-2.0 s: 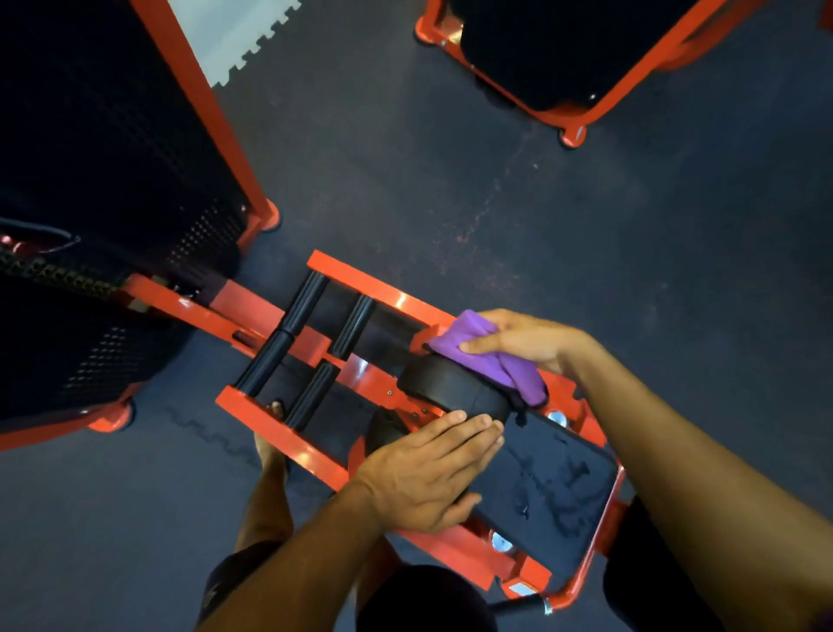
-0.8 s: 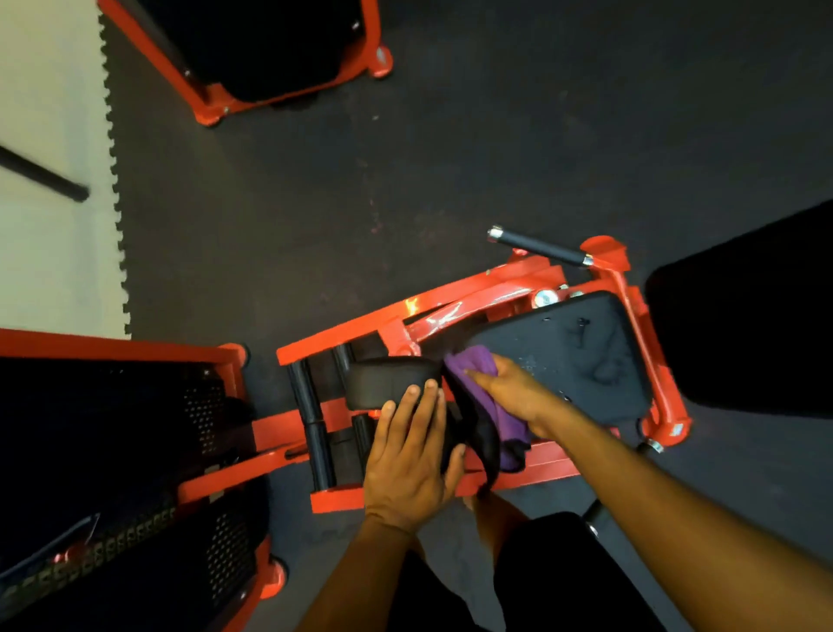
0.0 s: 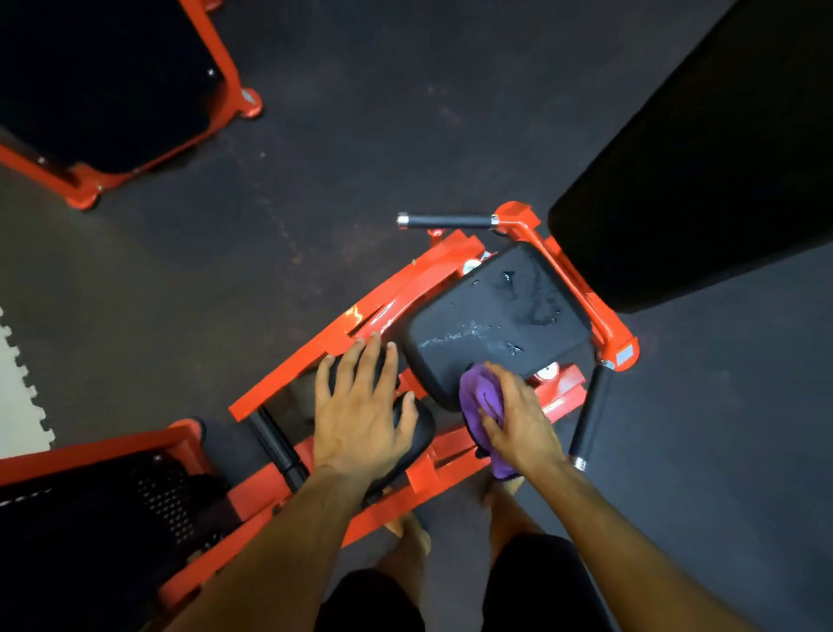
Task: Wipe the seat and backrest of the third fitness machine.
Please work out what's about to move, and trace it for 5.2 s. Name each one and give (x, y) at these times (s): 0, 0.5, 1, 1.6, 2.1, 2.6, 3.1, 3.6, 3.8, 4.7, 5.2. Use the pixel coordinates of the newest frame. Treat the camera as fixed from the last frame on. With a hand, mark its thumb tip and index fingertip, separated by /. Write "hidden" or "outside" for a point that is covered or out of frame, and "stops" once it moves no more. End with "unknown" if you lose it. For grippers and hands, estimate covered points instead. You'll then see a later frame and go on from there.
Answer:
purple cleaning cloth: (484, 412) (449, 321) (420, 344) (442, 364) (528, 354) (510, 374) (527, 354) (472, 313) (525, 279) (558, 310) (562, 302)
right hand: (488, 419)/(484, 371) (426, 345)/(415, 317) (406, 341)/(399, 327) (436, 358)/(424, 342) (544, 351)/(533, 330) (502, 404)/(490, 356) (489, 351)/(485, 327) (433, 337)/(412, 316) (502, 286)/(482, 261) (541, 319)/(529, 289) (553, 286)/(558, 274)

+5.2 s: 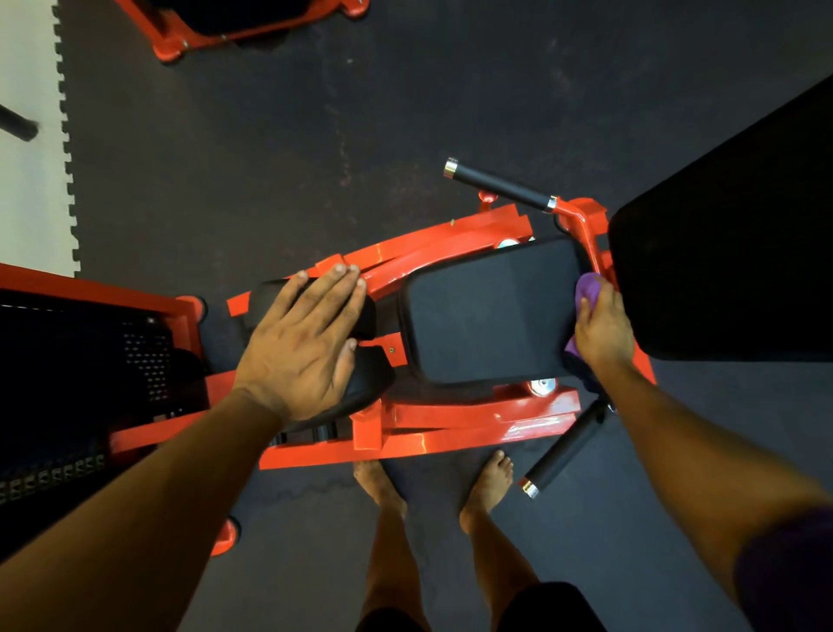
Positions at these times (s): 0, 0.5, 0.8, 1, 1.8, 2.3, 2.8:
purple cleaning cloth: (588, 319) (560, 262) (583, 361) (575, 300) (520, 240) (540, 235) (533, 237)
right hand: (585, 299)/(597, 288) (560, 258)/(564, 234) (573, 383)/(586, 334) (565, 311)/(565, 263) (486, 242)/(485, 243) (517, 232)/(519, 228) (511, 236)/(512, 230)

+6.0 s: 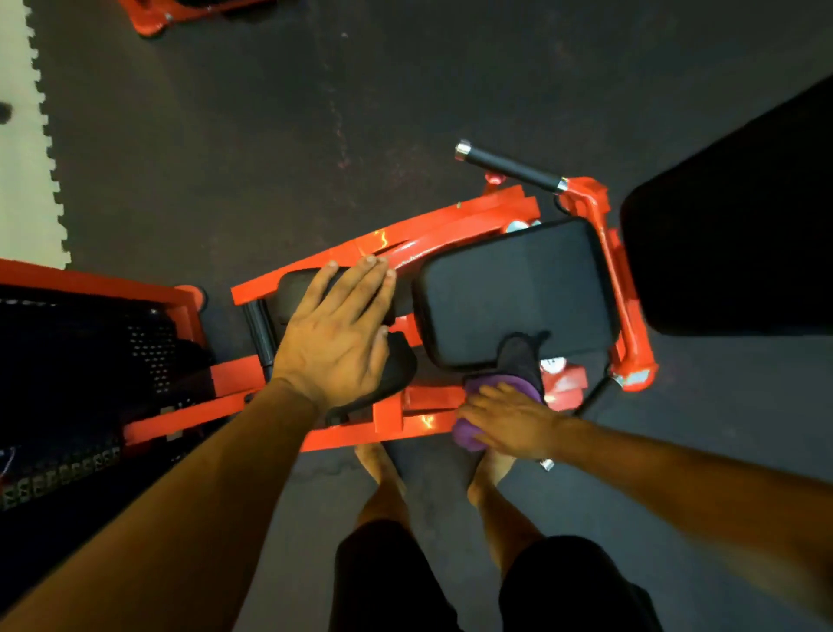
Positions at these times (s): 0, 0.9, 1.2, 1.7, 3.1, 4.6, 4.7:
purple cleaning cloth: (497, 401) (535, 368) (492, 376) (511, 400) (624, 349) (625, 368) (645, 393)
left hand: (381, 324)/(383, 268) (387, 323)/(396, 269) (387, 323)/(399, 270) (434, 330)/(466, 268) (530, 305)/(553, 271) (542, 309)/(552, 266) (539, 300)/(552, 256)
right hand: (473, 425)/(470, 414) (539, 368)/(555, 384) (509, 373)/(521, 385) (528, 393)/(539, 399) (636, 344)/(632, 341) (638, 352)/(623, 349) (662, 372)/(650, 375)

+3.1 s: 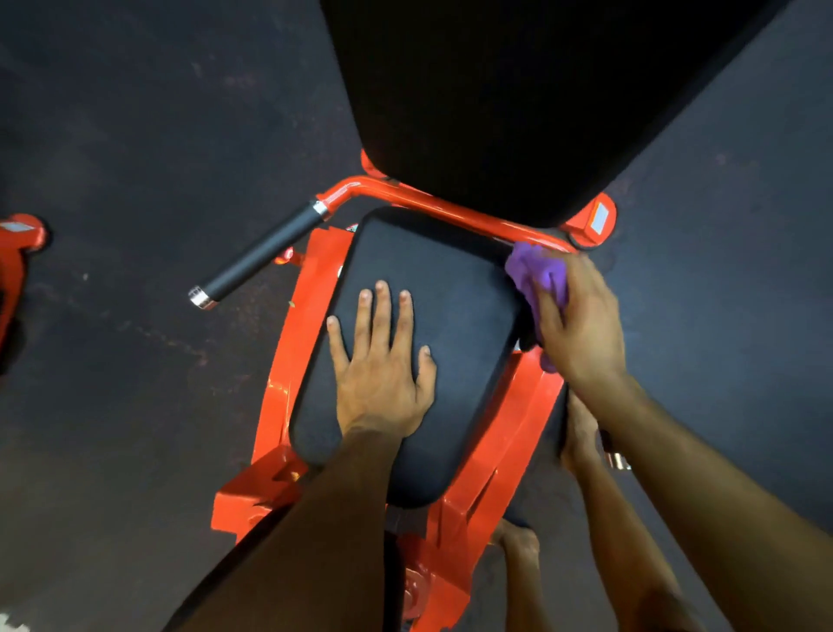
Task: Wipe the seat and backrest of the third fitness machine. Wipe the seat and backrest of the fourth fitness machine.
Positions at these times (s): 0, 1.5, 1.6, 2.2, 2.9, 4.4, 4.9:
purple cleaning cloth: (540, 289) (563, 318) (612, 350) hidden hidden hidden hidden
left hand: (419, 348)/(397, 295) (429, 351)/(391, 294) (412, 355)/(374, 295) outside/(459, 468) unknown
right hand: (544, 274)/(538, 271) (552, 289)/(537, 301) (598, 305)/(590, 329) unknown

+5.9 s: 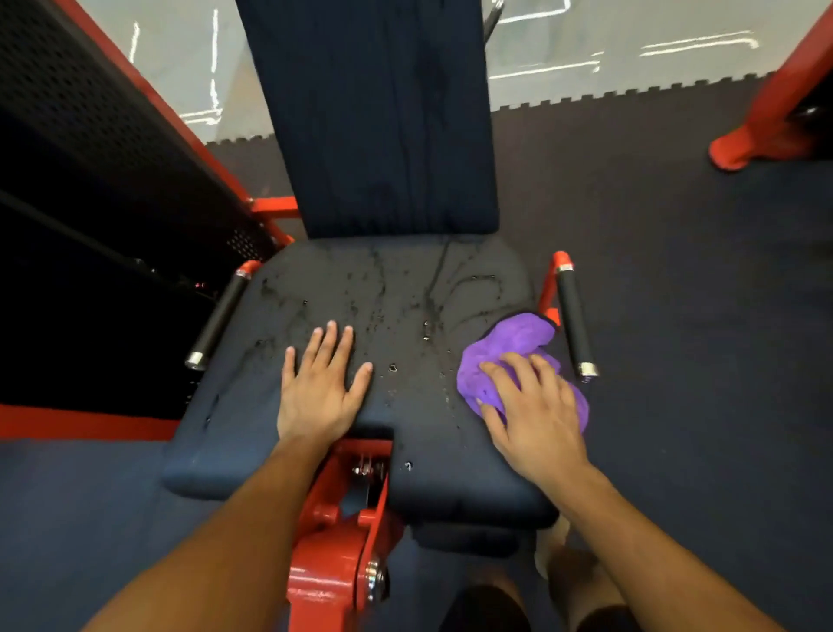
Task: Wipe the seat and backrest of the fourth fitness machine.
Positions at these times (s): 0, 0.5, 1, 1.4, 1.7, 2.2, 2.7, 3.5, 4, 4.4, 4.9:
purple cleaning cloth: (515, 371) (558, 486) (472, 499) (560, 586) (538, 565) (506, 535) (521, 541) (401, 473) (417, 501) (415, 507) (408, 503)
left hand: (363, 367)/(343, 331) (379, 399)/(364, 351) (382, 395)/(375, 350) (372, 414)/(369, 356) (363, 413)/(363, 362) (361, 415)/(360, 362) (363, 413)/(360, 362) (263, 424)/(269, 381) (266, 418)/(270, 380) (266, 419)/(269, 381) (268, 444)/(254, 403)
right hand: (493, 411)/(491, 374) (555, 475)/(546, 444) (461, 530)/(430, 507) (579, 551)/(587, 545) unknown

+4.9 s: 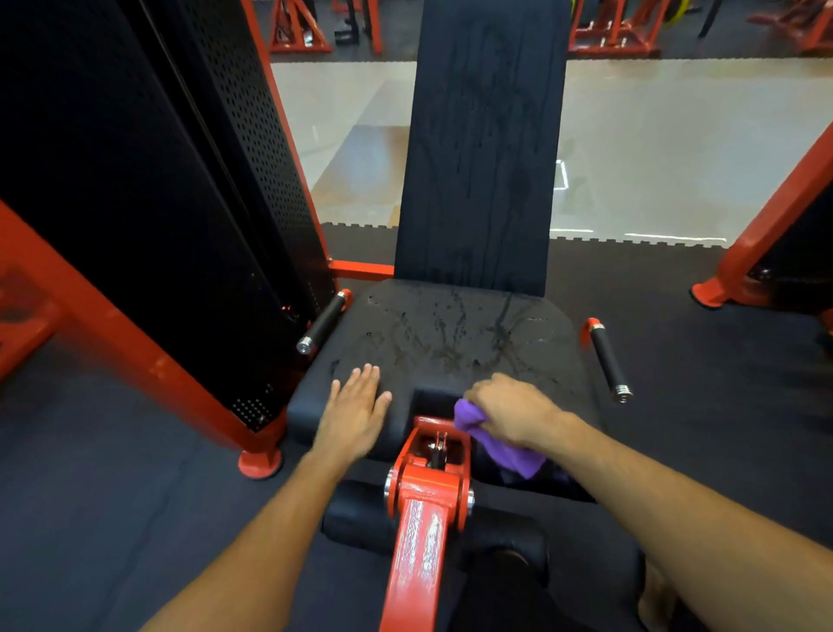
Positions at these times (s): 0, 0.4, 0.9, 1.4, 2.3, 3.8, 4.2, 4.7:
purple cleaning cloth: (497, 440) (458, 399) (442, 408) (465, 413) (395, 420) (326, 417) (393, 441) (500, 457)
left hand: (385, 390)/(370, 366) (440, 512)/(412, 462) (443, 515)/(414, 465) (436, 512)/(412, 462) (438, 517)/(414, 467) (442, 516)/(424, 466) (442, 515)/(428, 467) (439, 520)/(430, 471)
right hand: (479, 423)/(475, 416) (433, 410)/(422, 405) (439, 401)/(434, 386) (448, 392)/(445, 382) (384, 407)/(372, 400) (315, 445)/(324, 442) (372, 449)/(383, 449) (484, 431)/(477, 421)

